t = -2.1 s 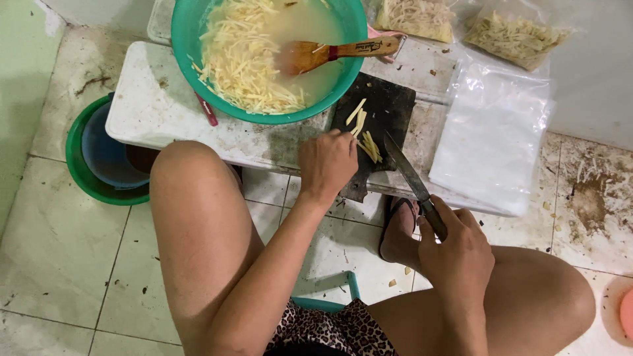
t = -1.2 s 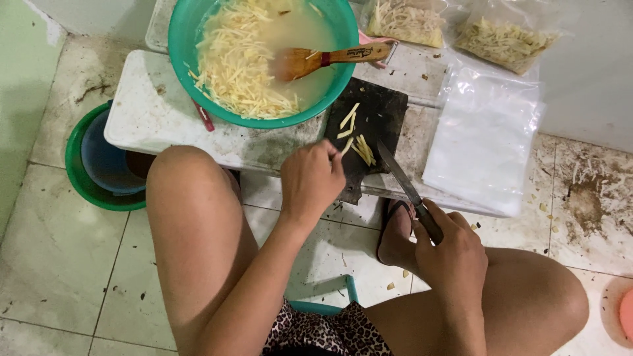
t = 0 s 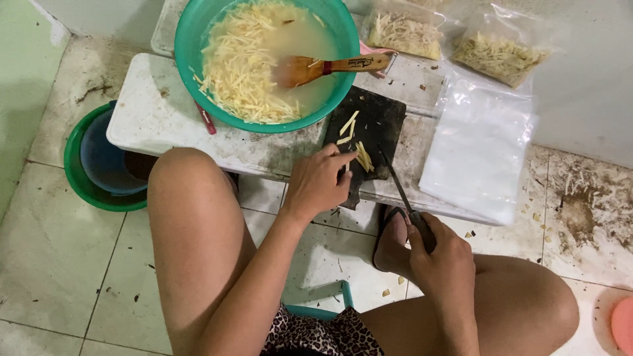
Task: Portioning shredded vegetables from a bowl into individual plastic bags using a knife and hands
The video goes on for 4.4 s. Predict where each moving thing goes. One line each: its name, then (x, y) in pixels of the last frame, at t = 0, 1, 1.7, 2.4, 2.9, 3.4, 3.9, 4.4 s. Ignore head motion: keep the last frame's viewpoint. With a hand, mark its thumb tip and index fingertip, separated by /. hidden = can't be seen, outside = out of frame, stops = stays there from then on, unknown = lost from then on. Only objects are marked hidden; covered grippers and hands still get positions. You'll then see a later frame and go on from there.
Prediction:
dark-handled kitchen knife: (405, 202) (383, 207) (376, 205) (373, 203) (371, 203) (368, 204) stops
left hand: (350, 174)/(357, 152) (347, 181)/(344, 159) (343, 169)/(339, 158) (343, 167)/(341, 158) (342, 167)/(340, 158) (340, 167)/(340, 156) (342, 170)/(341, 154) (339, 177)/(343, 162)
right hand: (412, 228)/(420, 214) (394, 235)/(400, 217) (385, 230)/(392, 215) (380, 228)/(385, 215) (380, 229)/(383, 217) (375, 230)/(375, 216) (373, 229)/(374, 216) (372, 232)/(372, 229)

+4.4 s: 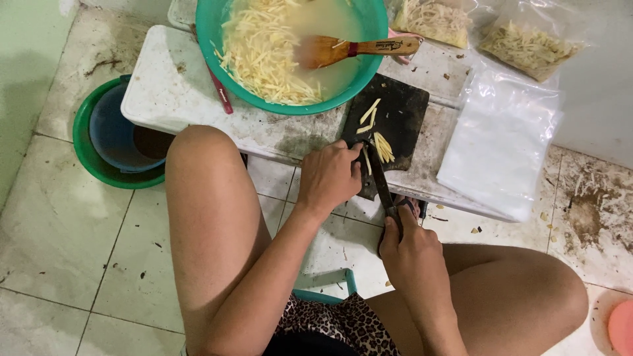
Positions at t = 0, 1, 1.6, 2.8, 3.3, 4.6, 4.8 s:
left hand: (357, 164)/(361, 150) (357, 164)/(359, 150) (356, 168)/(361, 147) (360, 153)/(359, 149) (362, 151)/(362, 142) (361, 155)/(361, 138) (358, 155)/(362, 141)
right hand: (389, 222)/(389, 219) (379, 228)/(387, 234) (382, 231)/(389, 230) (400, 225)/(403, 211) (406, 228)/(409, 215) (402, 215)/(411, 207) (404, 214)/(400, 215)

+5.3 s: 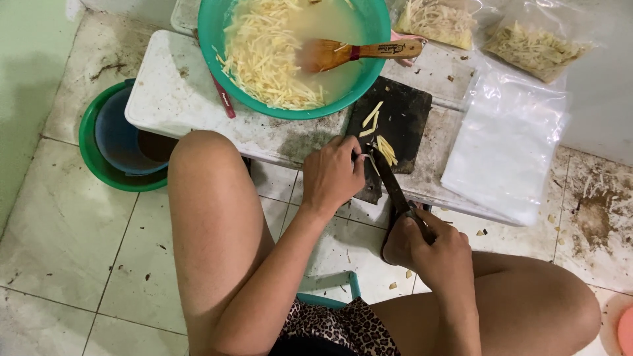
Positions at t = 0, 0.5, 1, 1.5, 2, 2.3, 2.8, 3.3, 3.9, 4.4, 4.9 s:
dark-handled kitchen knife: (398, 196) (399, 196) (423, 186) (410, 196) (406, 197) (421, 192) (446, 162) (435, 161) (409, 79) (365, 40) (469, 87)
small bunch of vegetable strips: (386, 150) (386, 150) (386, 150) (381, 153) (376, 155) (376, 155) (376, 154) (378, 151) (349, 38) hidden hidden
left hand: (361, 156)/(357, 155) (349, 162)/(353, 164) (365, 146)/(366, 147) (363, 169)/(359, 175) (368, 169)/(375, 149) (367, 166)/(365, 151) (367, 163)/(366, 147) (364, 158)/(368, 140) (334, 199)/(321, 187) (354, 178)/(337, 167) (368, 142)/(352, 136)
right hand: (409, 222)/(414, 212) (409, 222)/(415, 211) (432, 215)/(428, 209) (417, 221)/(417, 215) (416, 224)/(413, 216) (433, 214)/(437, 211) (470, 161)/(465, 169) (454, 160)/(450, 169) (427, 97)/(426, 93) (386, 65)/(382, 38) (491, 121)/(487, 106)

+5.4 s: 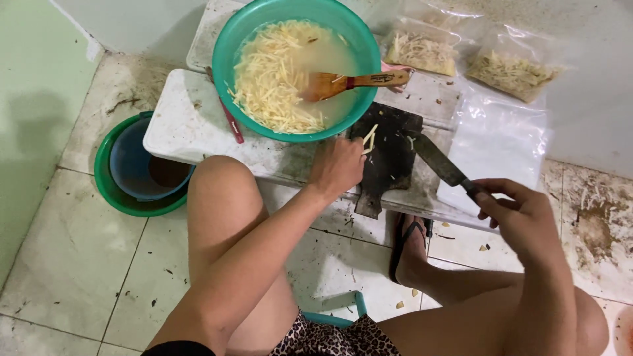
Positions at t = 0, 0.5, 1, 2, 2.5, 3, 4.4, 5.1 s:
dark-handled kitchen knife: (455, 176) (443, 199) (429, 196) (428, 205) (426, 185) (440, 206) (438, 201) (438, 197)
bent pale vegetable strip: (370, 146) (368, 146) (368, 162) (378, 151) (378, 172) (375, 170) (378, 174) (381, 170)
left hand: (365, 157)/(355, 158) (357, 154)/(353, 158) (356, 178)/(349, 178) (380, 158)/(373, 160) (372, 172)/(366, 179) (358, 180)/(355, 181) (368, 171)/(375, 164) (371, 172)/(382, 166)
right hand: (479, 197)/(471, 188) (464, 222)/(456, 212) (447, 215)/(440, 209) (443, 228)/(445, 215) (437, 207)/(444, 195) (463, 229)/(465, 217) (454, 221)/(453, 210) (452, 215)/(453, 206)

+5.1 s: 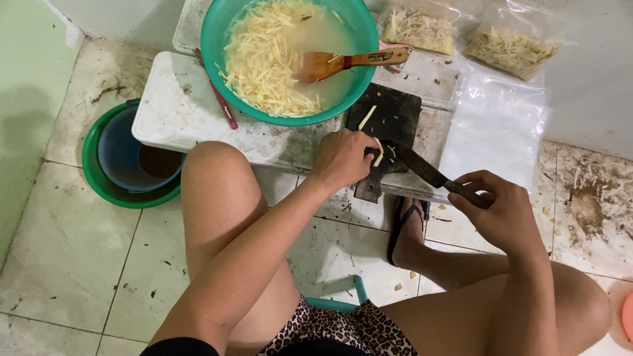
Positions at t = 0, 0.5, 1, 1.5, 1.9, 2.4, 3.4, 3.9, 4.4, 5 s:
dark-handled kitchen knife: (438, 178) (442, 182) (441, 179) (441, 179) (446, 181) (449, 178) (439, 176) (423, 185) (399, 178) (399, 181)
left hand: (370, 155)/(380, 149) (376, 161)/(379, 144) (377, 162)/(379, 145) (378, 161)/(379, 143) (377, 161)/(379, 143) (376, 163)/(380, 150) (368, 156)/(366, 149) (361, 151)/(361, 151) (361, 143)/(364, 138) (367, 133)/(375, 127)
right hand: (453, 196)/(453, 187) (457, 198)/(462, 191) (457, 194)/(461, 186) (456, 195)/(460, 186) (463, 198)/(465, 191) (466, 193)/(469, 190) (452, 191)/(455, 187) (435, 202)/(433, 200) (405, 199)/(415, 194) (407, 204)/(417, 199)

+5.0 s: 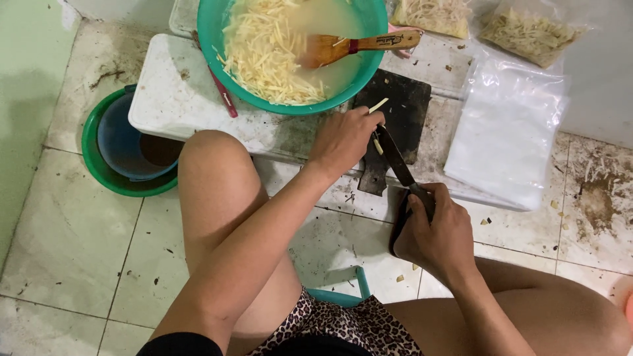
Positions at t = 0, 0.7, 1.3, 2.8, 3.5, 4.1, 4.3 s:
dark-handled kitchen knife: (405, 174) (401, 175) (401, 174) (440, 153) (439, 166) (429, 163) (430, 162)
bent pale vegetable strip: (378, 146) (378, 146) (378, 146) (391, 140) (378, 146) stops
left hand: (373, 123)/(381, 117) (373, 123)/(381, 116) (372, 124)/(380, 117) (386, 136)/(380, 136) (364, 145)/(371, 131) (375, 139)/(374, 139) (375, 139)/(372, 141)
right hand: (412, 197)/(423, 192) (407, 198)/(420, 193) (410, 198)/(416, 184) (448, 175)/(442, 174) (457, 177)/(463, 172) (444, 172)/(452, 169) (445, 170)/(452, 167)

